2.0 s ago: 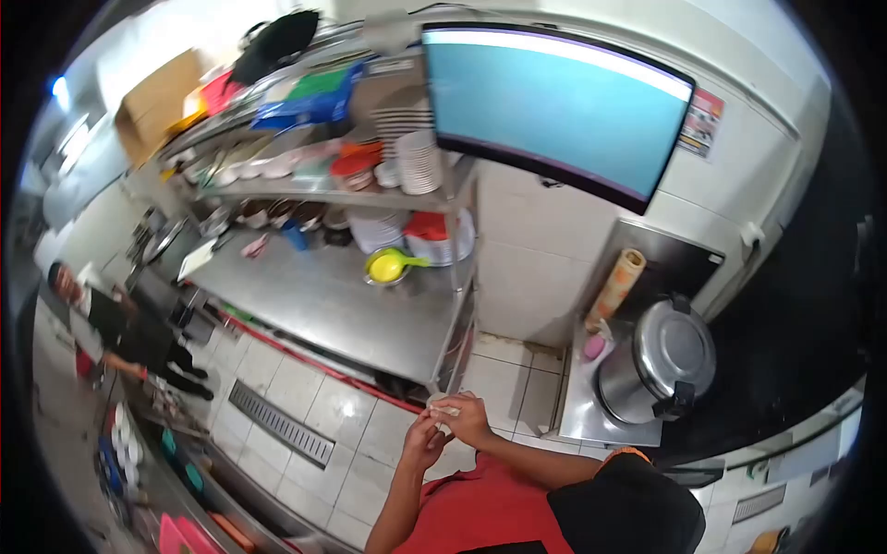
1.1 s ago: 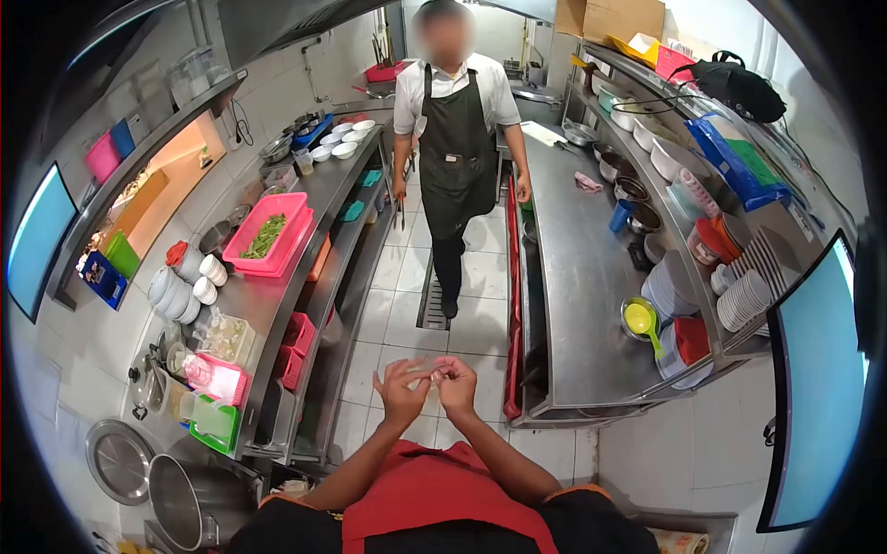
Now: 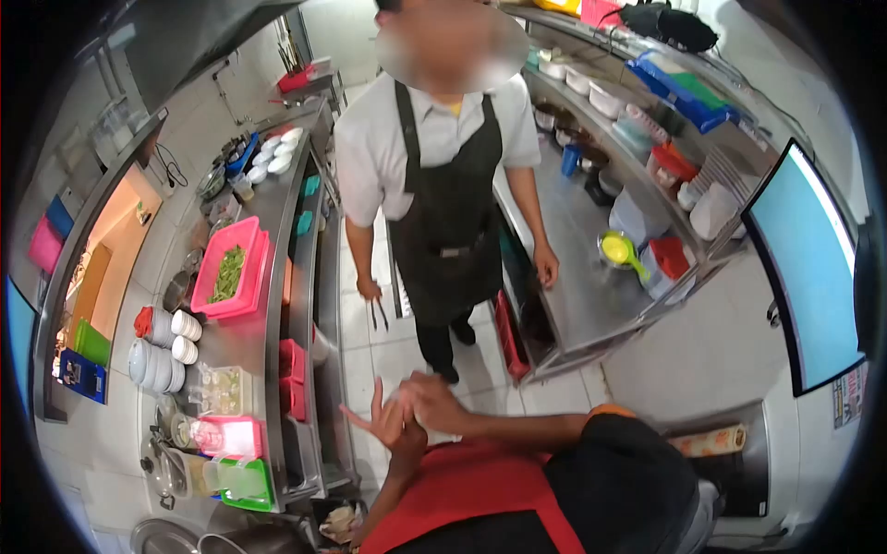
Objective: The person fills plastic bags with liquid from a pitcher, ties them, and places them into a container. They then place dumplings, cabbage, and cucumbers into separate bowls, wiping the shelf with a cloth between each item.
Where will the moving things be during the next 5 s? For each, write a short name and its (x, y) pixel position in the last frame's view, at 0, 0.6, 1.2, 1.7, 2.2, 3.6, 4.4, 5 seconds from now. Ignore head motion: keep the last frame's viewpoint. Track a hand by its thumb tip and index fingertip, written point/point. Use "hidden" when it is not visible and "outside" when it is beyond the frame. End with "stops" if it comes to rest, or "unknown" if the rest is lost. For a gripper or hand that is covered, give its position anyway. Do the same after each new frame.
small clear plastic bag of liquid: (402, 407) (505, 413) (520, 408) (660, 406) (649, 421) (213, 443) hidden hidden
left hand: (406, 400)/(412, 402) (504, 399)/(503, 394) (520, 399)/(522, 399) (806, 326)/(843, 304) (758, 356)/(788, 342) (209, 444)/(212, 444) (214, 381)/(215, 378) (214, 417)/(220, 416)
right hand: (404, 398)/(408, 406) (814, 327)/(848, 329) (663, 405)/(672, 376) (827, 354)/(840, 325) (560, 458)/(557, 448) (245, 431)/(241, 423) (216, 356)/(213, 354) (228, 377)/(225, 375)

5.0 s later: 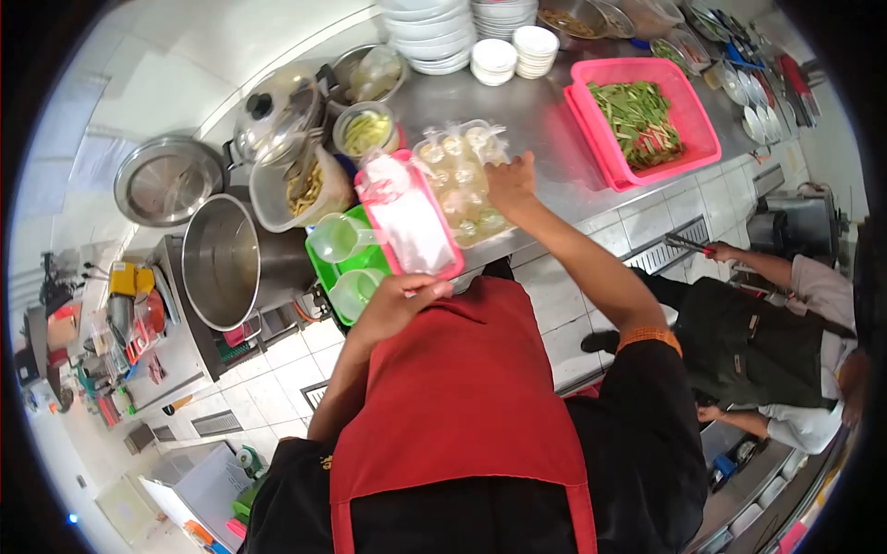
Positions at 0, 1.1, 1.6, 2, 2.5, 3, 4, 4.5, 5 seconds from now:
red-and-white pack of plastic bags: (384, 180) (384, 180) (384, 180) (379, 177) (380, 184) (378, 349) (460, 436) (479, 440) (496, 435)
left hand: (440, 284)/(447, 281) (312, 322)/(322, 314) (295, 349)/(303, 343) (293, 354)/(302, 348) (333, 295)/(324, 280) (301, 403)/(296, 375) (463, 469)/(455, 465) (486, 483)/(479, 470) (492, 495)/(488, 482)
right hand: (497, 189)/(495, 175) (489, 187)/(491, 185) (493, 182)/(485, 175) (380, 205)/(374, 201) (368, 190)/(366, 190) (417, 384)/(408, 384) (483, 457)/(483, 453) (498, 462)/(496, 459) (490, 436)/(489, 440)

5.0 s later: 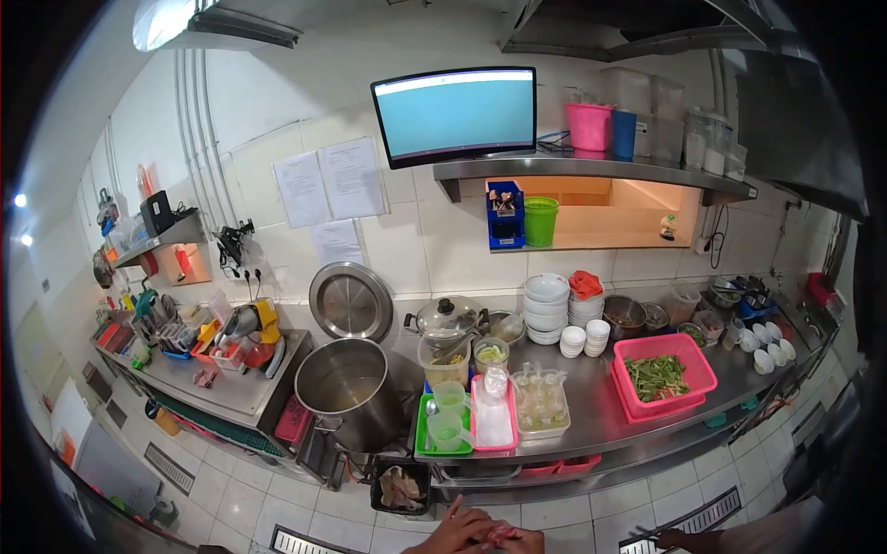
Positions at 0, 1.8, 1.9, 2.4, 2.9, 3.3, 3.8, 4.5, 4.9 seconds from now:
red-and-white pack of plastic bags: (502, 533) hidden (414, 419) (500, 374) (492, 384) stops
small clear plastic bag: hidden hidden (496, 323) outside (577, 515) (584, 404) (593, 425) (601, 414) (615, 394)

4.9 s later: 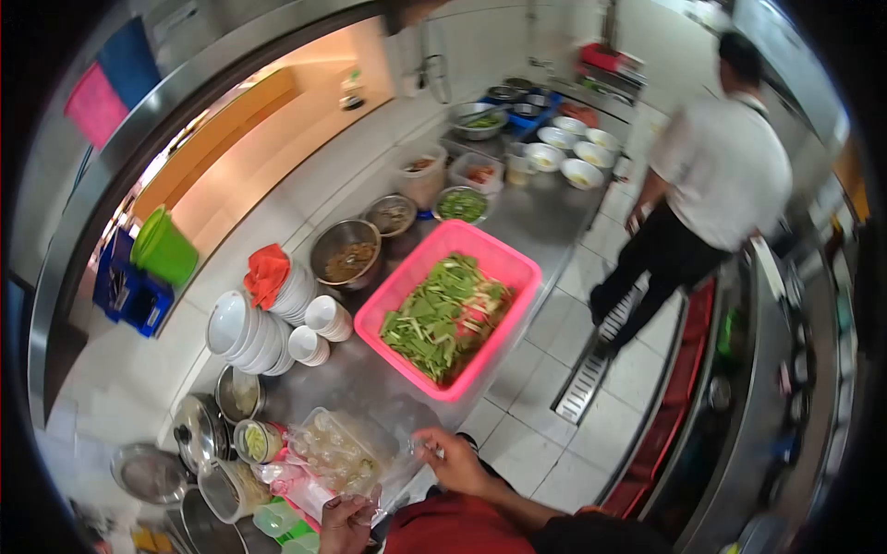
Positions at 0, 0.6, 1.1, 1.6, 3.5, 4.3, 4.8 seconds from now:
small clear plastic bag: (392, 468) outside outside outside hidden outside outside
translucent plastic measuring pitcher: (276, 519) (276, 519) (276, 519) (276, 519) hidden outside hidden
left hand: (354, 500)/(361, 496) outside outside outside unknown
right hand: (421, 448)/(423, 437) outside outside outside unknown

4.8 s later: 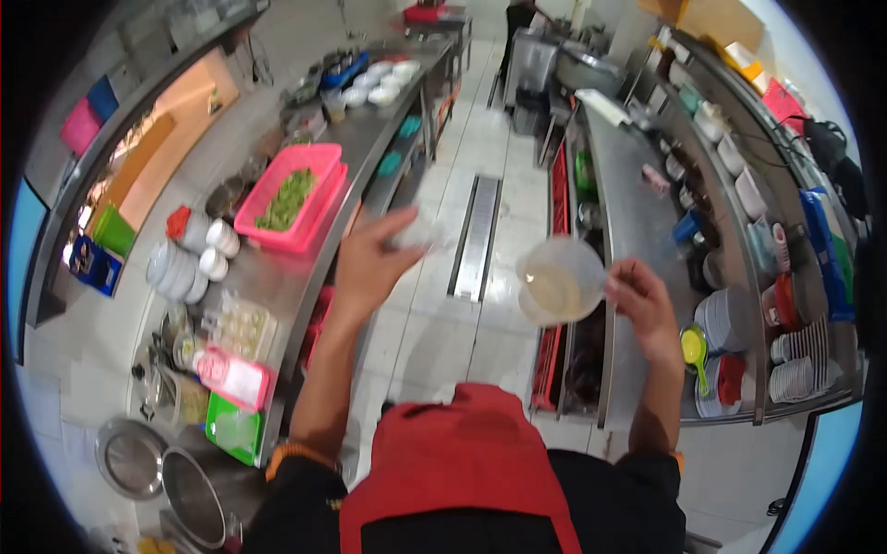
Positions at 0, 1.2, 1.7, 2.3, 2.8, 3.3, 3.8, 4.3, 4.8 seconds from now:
small clear plastic bag: (417, 237) (449, 229) (450, 220) (437, 211) (435, 209) (423, 212) (408, 214) (282, 424) (280, 512)
translucent plastic measuring pitcher: (560, 281) (497, 200) (503, 187) (489, 181) (480, 170) (471, 162) (440, 170) (250, 317) (193, 410)
left hand: (418, 252)/(410, 217) (449, 218)/(452, 195) (457, 208)/(459, 187) (440, 195)/(442, 176) (438, 192)/(438, 170) (431, 185)/(427, 169) (404, 191)/(401, 178) (282, 432)/(265, 412) (284, 519)/(269, 514)
right hand: (610, 281)/(607, 278) (501, 163)/(505, 158) (508, 149)/(523, 149) (512, 144)/(508, 147) (477, 129)/(478, 126) (450, 118)/(454, 115) (443, 125)/(443, 125) (275, 285)/(268, 289) (191, 399)/(201, 394)

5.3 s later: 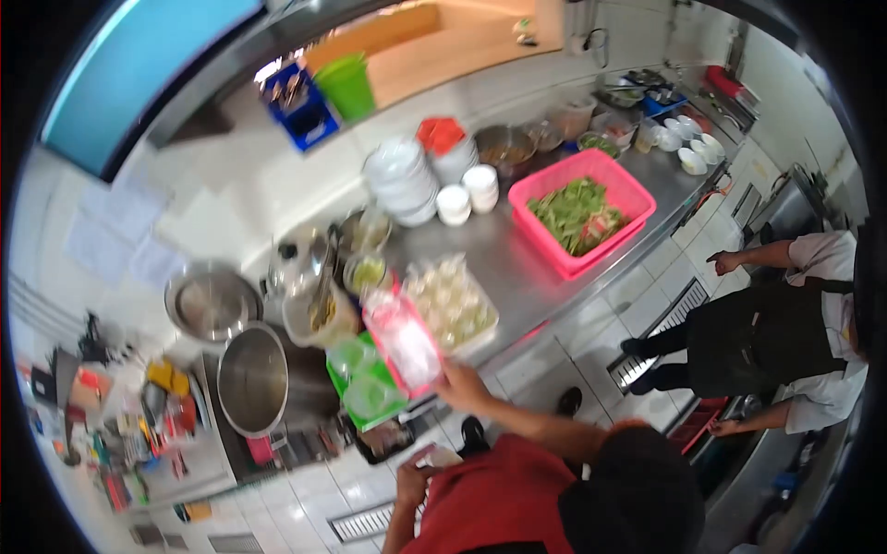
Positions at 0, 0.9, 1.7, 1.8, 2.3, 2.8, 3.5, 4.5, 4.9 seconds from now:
small clear plastic bag: (441, 458) (612, 351) (647, 338) (656, 335) (678, 310) (669, 273) (663, 202) (658, 186) (649, 193)
left hand: (442, 469)/(435, 448) (609, 356)/(607, 344) (639, 349)/(650, 332) (646, 345)/(655, 327) (671, 317)/(669, 303) (648, 272)/(656, 265) (649, 225)/(655, 220) (650, 178)/(645, 168) (634, 176)/(636, 186)
right hand: (432, 386)/(435, 369) (620, 359)/(618, 353) (655, 328)/(653, 320) (660, 326)/(659, 315) (688, 293)/(684, 285) (672, 244)/(673, 236) (685, 186)/(684, 177) (644, 171)/(642, 170) (640, 185)/(640, 182)

